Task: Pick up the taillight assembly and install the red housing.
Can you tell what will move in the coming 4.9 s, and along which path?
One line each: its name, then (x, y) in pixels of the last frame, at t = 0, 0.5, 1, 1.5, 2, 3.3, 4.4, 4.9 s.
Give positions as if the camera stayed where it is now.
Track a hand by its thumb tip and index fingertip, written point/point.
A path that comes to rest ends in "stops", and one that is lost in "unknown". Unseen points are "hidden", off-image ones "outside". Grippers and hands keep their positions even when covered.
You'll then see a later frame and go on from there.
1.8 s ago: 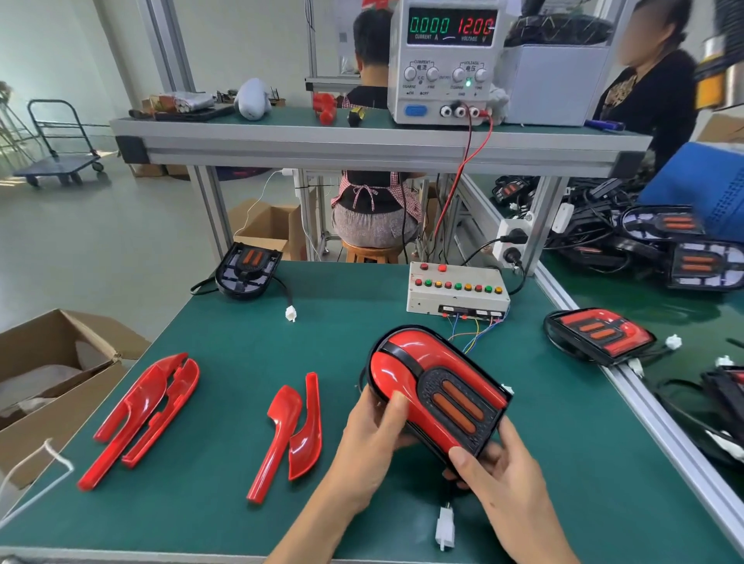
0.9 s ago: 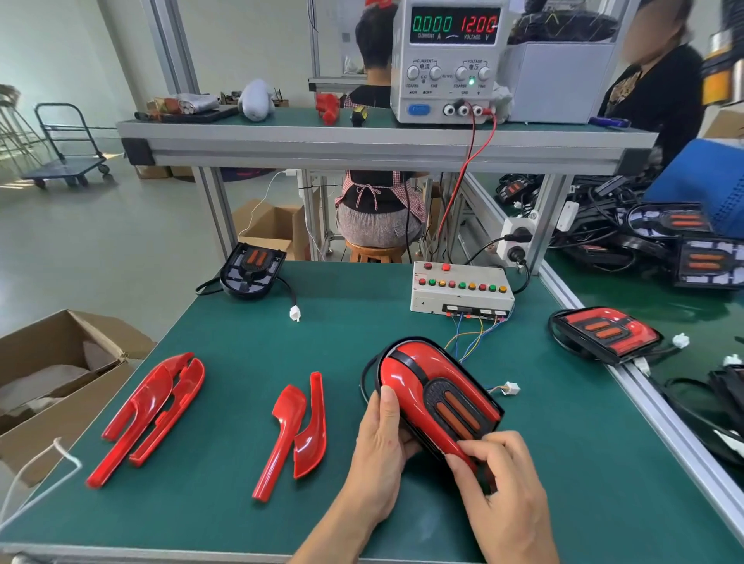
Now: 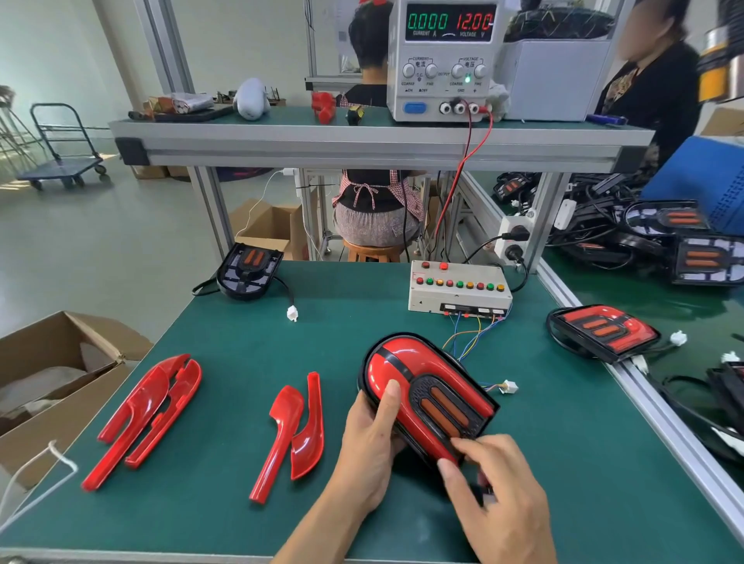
red and black taillight assembly with cable: (430, 398) (434, 381) (438, 381) (438, 383) (439, 385) (445, 377) (444, 378) (453, 393)
left hand: (401, 377)/(407, 378) (394, 369)/(409, 368) (403, 366)/(414, 364) (364, 355)/(413, 357) (379, 359)/(412, 368) (416, 366)/(424, 362) (430, 394)/(423, 374) (427, 389)/(428, 376)
right hand: (448, 459)/(450, 451) (453, 442)/(443, 432) (457, 437)/(447, 426) (456, 440)/(446, 426) (456, 446)/(447, 434) (456, 443)/(450, 431) (453, 440)/(451, 429) (472, 432)/(459, 472)

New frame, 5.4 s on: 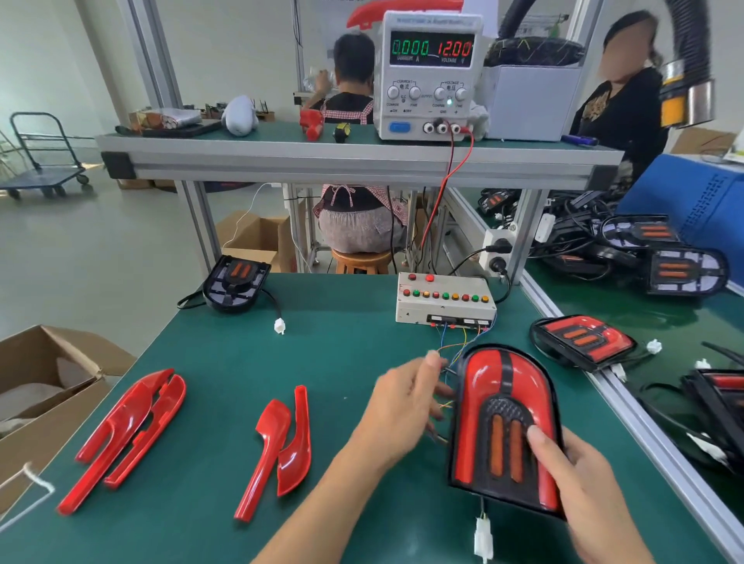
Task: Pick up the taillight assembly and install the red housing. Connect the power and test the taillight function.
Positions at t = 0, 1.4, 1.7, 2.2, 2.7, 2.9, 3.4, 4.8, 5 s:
red and black taillight assembly with cable: (506, 428) (551, 433) (542, 446) (533, 431) (518, 437) (518, 434) (524, 449) (539, 456) (538, 455)
white test connector with colored wires: (495, 398) (495, 398) (495, 398) (495, 398) (495, 398) (493, 399) (467, 337) (458, 358) (460, 361)
left hand: (440, 353)/(453, 377) (446, 322)/(439, 319) (434, 332)/(435, 334) (469, 421)/(466, 425) (476, 364)/(477, 358) (486, 393)/(485, 382) (459, 339)/(462, 344) (451, 360)/(462, 353) (459, 370)/(462, 356)
right hand: (529, 435)/(508, 428) (567, 435)/(552, 440) (557, 435)/(550, 458) (543, 411)/(539, 412) (517, 373)/(506, 382) (514, 368)/(505, 386) (494, 355)/(486, 384) (475, 358)/(484, 385) (473, 361)/(485, 388)

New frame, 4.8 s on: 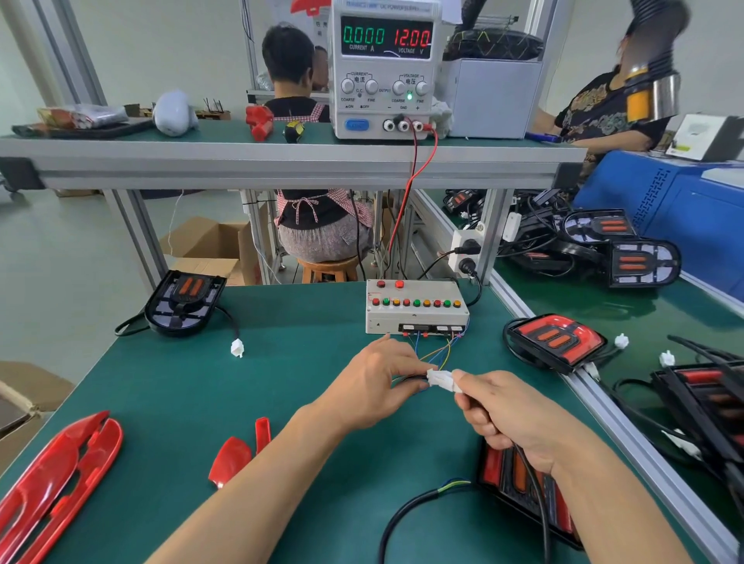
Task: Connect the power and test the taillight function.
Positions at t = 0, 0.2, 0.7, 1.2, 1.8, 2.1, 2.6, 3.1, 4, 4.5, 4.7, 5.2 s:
red and black taillight assembly with cable: (525, 479) (525, 479) (526, 480) (524, 482) (523, 482) (527, 465) (505, 446) (490, 365) (477, 377) stops
white test connector with colored wires: (435, 377) (437, 380) (444, 389) (445, 388) (439, 390) (436, 393) (409, 412) (419, 401) stops
left hand: (427, 378)/(438, 369) (436, 390)/(439, 373) (443, 392)/(434, 386) (446, 386)/(430, 380) (442, 386)/(424, 381) (434, 387)/(424, 383) (409, 409)/(402, 403) (414, 395)/(406, 390) (375, 331)/(382, 300) (377, 329)/(384, 303) (375, 329)/(384, 302) (379, 331)/(395, 296)
right hand: (453, 374)/(464, 405) (450, 378)/(465, 408) (454, 383)/(469, 413) (454, 384)/(467, 411) (445, 386)/(453, 417) (568, 383)/(554, 416) (526, 457)/(517, 489) (526, 385)/(505, 397) (510, 392)/(493, 405) stops

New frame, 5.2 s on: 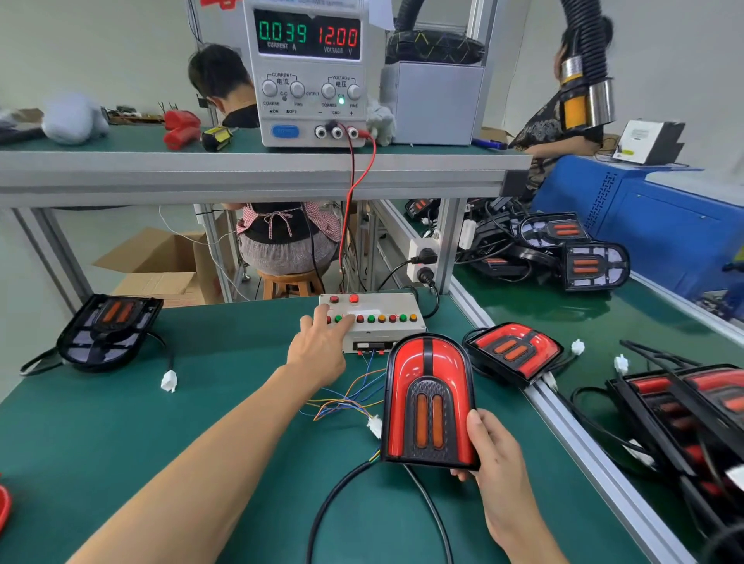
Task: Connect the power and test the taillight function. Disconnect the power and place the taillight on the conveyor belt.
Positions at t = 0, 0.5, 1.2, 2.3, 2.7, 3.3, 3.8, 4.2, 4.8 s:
red and black taillight assembly with cable: (429, 401) (431, 401) (431, 400) (433, 399) (433, 399) (440, 403) (443, 424) (459, 425) (459, 425)
left hand: (330, 352)/(347, 313) (333, 349)/(348, 312) (384, 343)/(399, 308) (391, 346)/(402, 308) (392, 343)/(403, 311) (370, 434)/(380, 415) (366, 421)/(371, 412) (366, 430)/(365, 422) (363, 432)/(361, 418)
right hand: (467, 414)/(448, 429) (469, 414)/(451, 431) (468, 411)/(447, 426) (470, 412)/(448, 427) (470, 412)/(450, 427) (480, 416)/(459, 434) (484, 415)/(465, 443) (389, 458)/(407, 439) (383, 455)/(394, 462)

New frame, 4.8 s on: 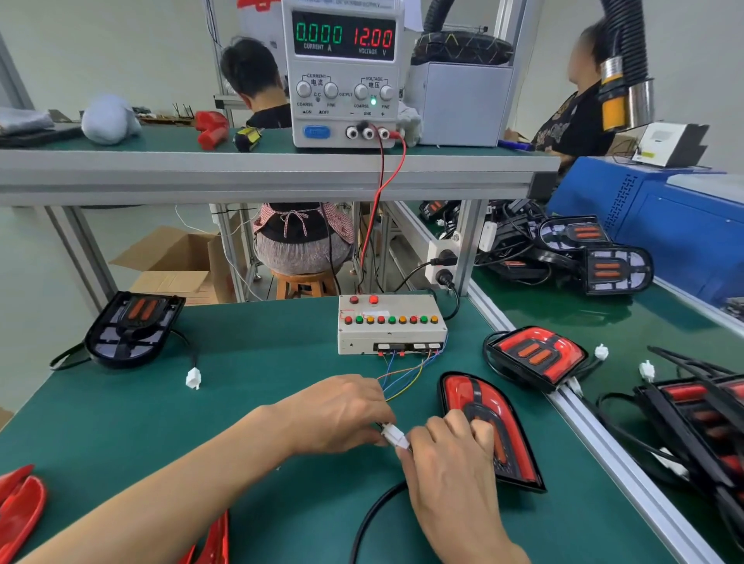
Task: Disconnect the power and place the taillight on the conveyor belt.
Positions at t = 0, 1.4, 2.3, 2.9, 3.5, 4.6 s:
red and black taillight assembly with cable: (491, 430) (491, 430) (486, 418) (490, 419) (491, 418) (499, 416)
white test connector with colored wires: (391, 433) (395, 444) (402, 455) (398, 443) (398, 443) (406, 451)
left hand: (390, 433)/(387, 419) (415, 390)/(412, 384) (406, 415)/(415, 412) (416, 344)/(426, 332) (418, 344)/(428, 321) (426, 397)/(419, 380)
right hand: (409, 457)/(423, 464) (533, 433)/(542, 450) (520, 451)/(502, 455) (529, 454)/(510, 456) (527, 453)/(508, 453) (534, 452)/(515, 454)

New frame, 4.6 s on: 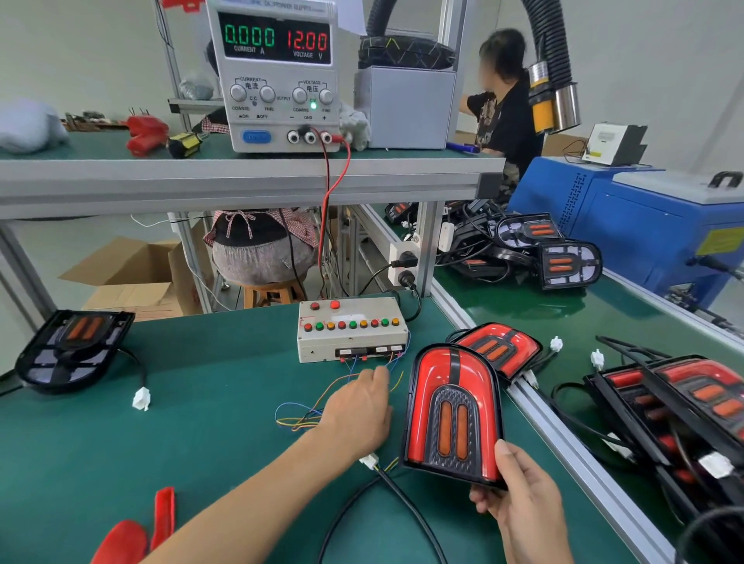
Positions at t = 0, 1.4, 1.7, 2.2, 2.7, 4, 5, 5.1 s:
red and black taillight assembly with cable: (453, 415) (423, 433) (423, 432) (423, 432) (424, 432) (432, 439) (456, 456) (456, 456)
white test connector with colored wires: (366, 458) (349, 457) (349, 457) (349, 457) (349, 457) (353, 456) (340, 469) (344, 474)
left hand: (386, 401)/(379, 385) (374, 349)/(387, 326) (372, 353)/(385, 330) (375, 351)/(385, 327) (374, 351)/(387, 328) (355, 451)/(364, 445) (321, 452)/(336, 457) (318, 452)/(335, 464)
right hand: (489, 448)/(472, 451) (460, 455)/(457, 466) (463, 453)/(455, 465) (465, 452)/(455, 465) (464, 452)/(455, 465) (478, 442)/(462, 472) (363, 487)/(372, 495) (366, 491)/(373, 499)

